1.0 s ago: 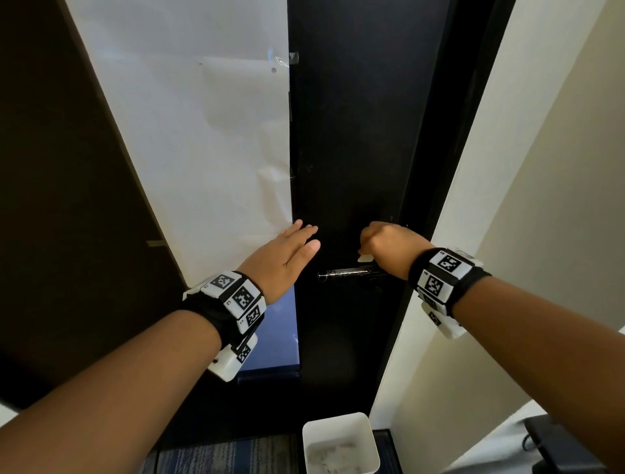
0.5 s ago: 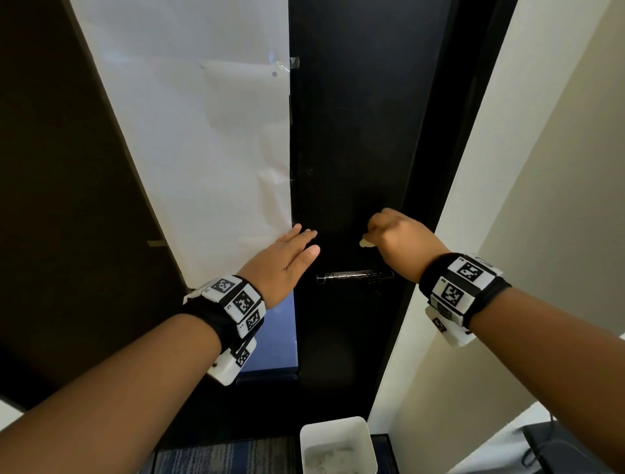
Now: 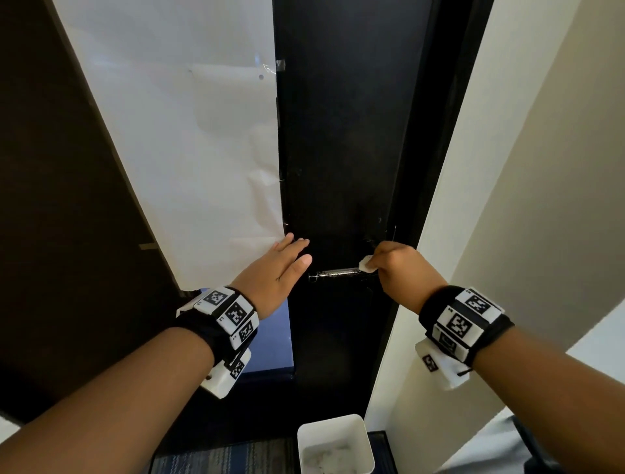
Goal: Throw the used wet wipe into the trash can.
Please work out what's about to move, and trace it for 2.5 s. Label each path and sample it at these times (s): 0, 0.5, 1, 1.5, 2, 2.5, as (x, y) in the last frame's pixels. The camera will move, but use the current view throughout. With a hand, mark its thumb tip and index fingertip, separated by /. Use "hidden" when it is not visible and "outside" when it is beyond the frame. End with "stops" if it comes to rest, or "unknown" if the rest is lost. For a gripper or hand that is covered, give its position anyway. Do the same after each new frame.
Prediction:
white wet wipe: (367, 264) (317, 288) (314, 307) (324, 395) (329, 438) (327, 450)
left hand: (306, 258)/(308, 239) (299, 290)/(301, 265) (293, 313)/(295, 293) (303, 387)/(304, 386) (320, 444)/(322, 446) (320, 451)/(321, 448)
right hand: (379, 270)/(364, 265) (327, 291)/(316, 286) (323, 294)/(312, 294) (329, 384)/(324, 379) (341, 430)/(334, 428) (340, 444)/(332, 441)

